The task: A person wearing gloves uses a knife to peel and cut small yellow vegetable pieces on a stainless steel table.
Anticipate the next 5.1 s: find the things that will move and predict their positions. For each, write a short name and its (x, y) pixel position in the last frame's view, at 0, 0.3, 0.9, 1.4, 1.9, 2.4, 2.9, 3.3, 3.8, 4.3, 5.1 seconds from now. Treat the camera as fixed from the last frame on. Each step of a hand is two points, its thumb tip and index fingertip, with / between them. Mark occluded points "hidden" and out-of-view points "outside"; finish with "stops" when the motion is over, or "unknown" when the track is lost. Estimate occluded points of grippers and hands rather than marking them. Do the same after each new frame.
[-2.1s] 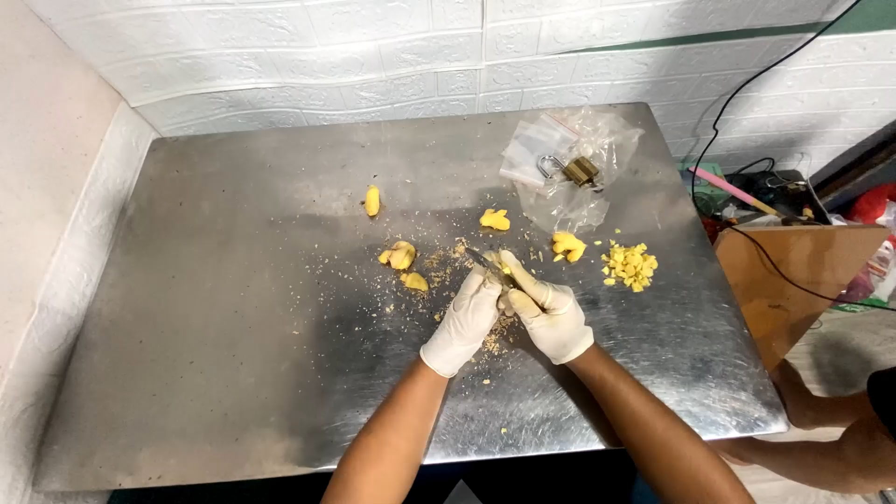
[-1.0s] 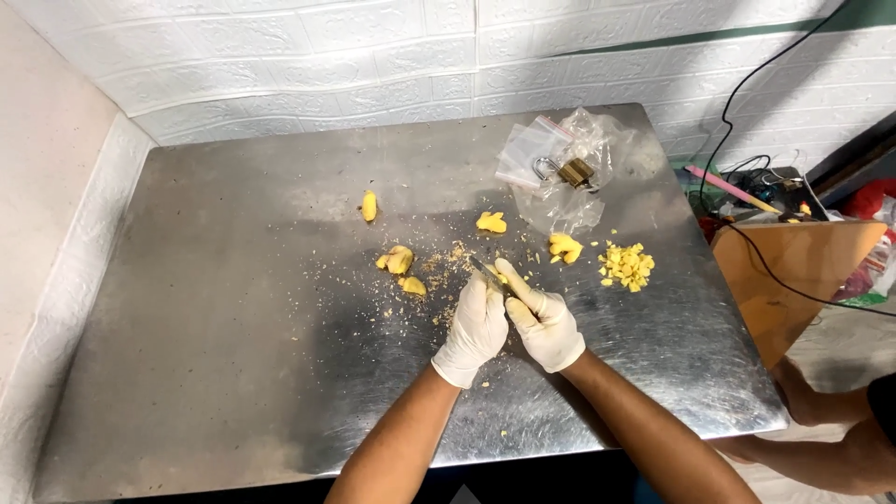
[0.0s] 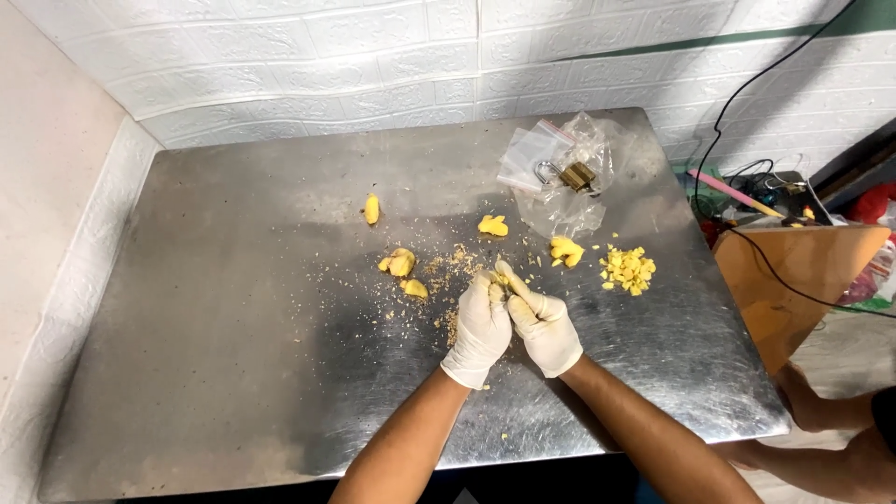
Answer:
small knife with orange handle: (501, 281) (501, 281) (503, 267) (517, 265) (512, 270) (511, 262) (515, 263) (518, 262) (517, 269) (511, 274) (492, 280)
left hand: (489, 282)/(499, 294) (488, 277)/(498, 294) (492, 269)/(501, 281) (498, 270)/(504, 270) (500, 274)/(502, 274) (502, 274)/(505, 279) (501, 275)/(505, 278) (508, 274)/(507, 271) (509, 270)/(506, 269) (508, 268)/(501, 270) (508, 277)/(507, 279)
right hand: (504, 295)/(503, 266) (502, 293)/(500, 264) (513, 288)/(507, 268) (526, 280)/(515, 251) (514, 280)/(502, 257) (522, 289)/(510, 264) (527, 287)/(517, 312) (534, 283)/(515, 303) (528, 288)/(516, 257) (519, 289)/(512, 256) (504, 299)/(500, 271)

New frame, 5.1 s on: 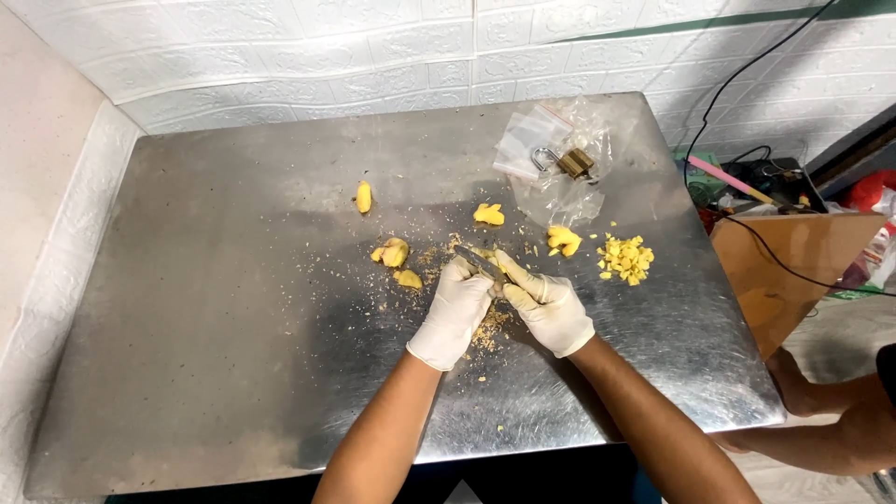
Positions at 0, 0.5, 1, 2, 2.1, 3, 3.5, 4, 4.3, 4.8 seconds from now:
small knife with orange handle: (489, 269) (488, 263) (504, 252) (505, 251) (505, 254) (499, 268) (490, 268) (484, 264) (493, 268) (498, 269)
left hand: (505, 266)/(504, 268) (502, 264)/(498, 267) (495, 250)/(490, 256) (505, 254)/(495, 254) (503, 257)/(495, 256) (492, 250)/(498, 297) (485, 266)/(497, 279) (473, 263)/(491, 272) (479, 259)/(492, 277) (483, 258)/(494, 274)
right hand: (501, 289)/(497, 260) (504, 285)/(504, 256) (518, 273)/(510, 248) (519, 281)/(505, 253) (518, 280)/(505, 254) (507, 285)/(487, 273) (505, 283)/(496, 257) (496, 284)/(492, 257) (500, 280)/(492, 255) (503, 280)/(496, 254)

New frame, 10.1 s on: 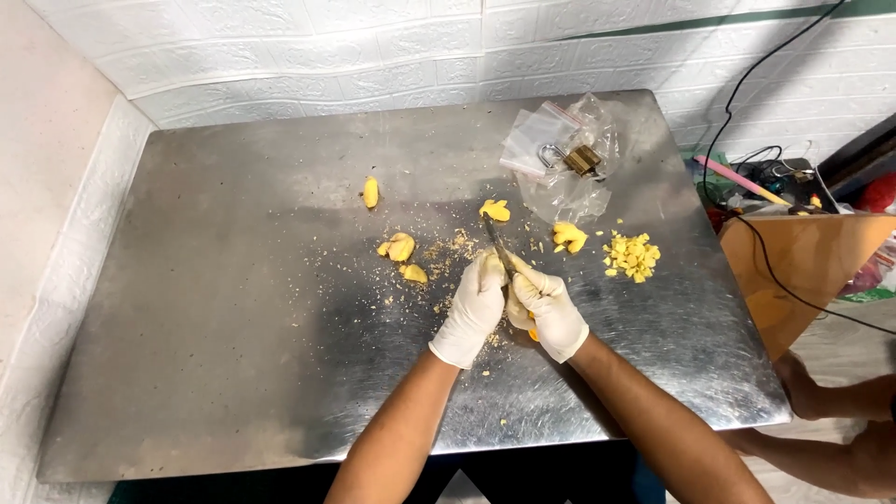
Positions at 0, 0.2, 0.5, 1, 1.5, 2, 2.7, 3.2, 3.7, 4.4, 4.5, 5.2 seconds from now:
small knife with orange handle: (503, 255) (498, 256) (496, 259) (503, 270) (509, 246) (508, 262) (502, 268) (500, 280) (502, 278) (504, 274) (503, 274) (508, 262)
small peeled ginger piece: hidden (499, 275) (500, 275) (499, 277) (505, 262) (501, 256) (500, 276) (500, 291) (498, 283) (499, 278) (499, 279) (504, 267)
left hand: (493, 258)/(504, 276) (492, 266)/(494, 282) (489, 266)/(492, 269) (502, 270)/(505, 272) (493, 249)/(505, 269) (497, 259)/(500, 268) (485, 282)/(501, 283) (504, 291)/(476, 304) (504, 279)/(475, 298) (499, 259)/(501, 285) (500, 264)/(498, 286) (500, 259)/(496, 272)
right hand: (514, 278)/(509, 251) (513, 280)/(506, 259) (514, 283)/(505, 262) (515, 290)/(508, 267) (526, 268)/(514, 251) (516, 274)/(507, 252) (523, 292)/(509, 264) (514, 292)/(495, 266) (519, 297)/(502, 274) (514, 294)/(501, 273) (517, 288)/(499, 272) (525, 275)/(507, 249)

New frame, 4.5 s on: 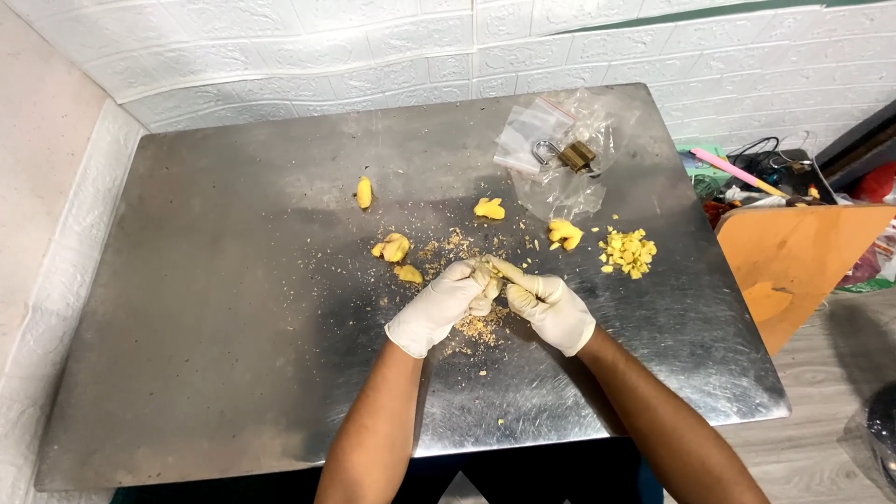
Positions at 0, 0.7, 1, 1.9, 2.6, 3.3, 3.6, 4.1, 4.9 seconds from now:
small knife with orange handle: (498, 272) (503, 260) (543, 237) (505, 272) (495, 273) (598, 207) (622, 203) (624, 195) (552, 223)
small peeled ginger piece: (494, 277) (499, 266) (498, 259) hidden (506, 276) hidden hidden hidden hidden
left hand: (495, 263)/(493, 284) (495, 257)/(490, 271) (496, 258)/(497, 267) (500, 283)/(488, 288) (494, 287)/(488, 286) (434, 233)/(438, 237) (403, 230)/(400, 231) (377, 242)/(372, 231) (410, 236)/(408, 222)
right hand: (513, 286)/(494, 270) (520, 273)/(502, 247) (516, 268)/(511, 245) (496, 284)/(490, 265) (505, 287)/(498, 265) (593, 232)/(601, 226) (623, 236)/(638, 223) (618, 229)/(630, 210) (562, 249)/(569, 201)

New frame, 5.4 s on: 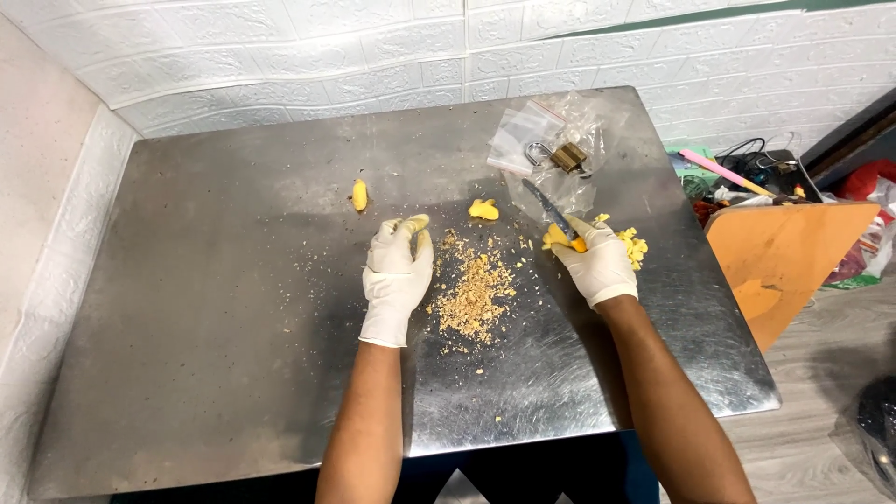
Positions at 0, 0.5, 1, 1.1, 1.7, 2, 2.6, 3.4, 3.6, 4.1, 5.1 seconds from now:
small knife with orange handle: (556, 214) (541, 258) (507, 256) (501, 266) (494, 277) (490, 272) (488, 260) (505, 261) (508, 260) (499, 257) (632, 231)
large knobby peeled ginger piece: (557, 237) (513, 255) (495, 252) (494, 256) (499, 263) (496, 262) (494, 258) (493, 259) (495, 257) (489, 261) (480, 262)
left hand: (422, 237)/(425, 225) (511, 266)/(508, 241) (481, 243)/(492, 251) (482, 244)/(500, 252) (490, 252)/(497, 263) (487, 250)/(498, 265) (486, 255)/(489, 269) (481, 251)/(494, 259) (484, 252)/(494, 253) (477, 240)/(494, 259) (474, 240)/(483, 262)
right hand: (550, 251)/(567, 223) (507, 272)/(518, 240) (526, 278)/(523, 233) (520, 287)/(519, 241) (512, 293)/(503, 250) (504, 289)/(497, 247) (500, 283)/(497, 245) (506, 274)/(509, 240) (508, 272)/(511, 243) (501, 273)/(502, 244) (615, 233)/(613, 216)

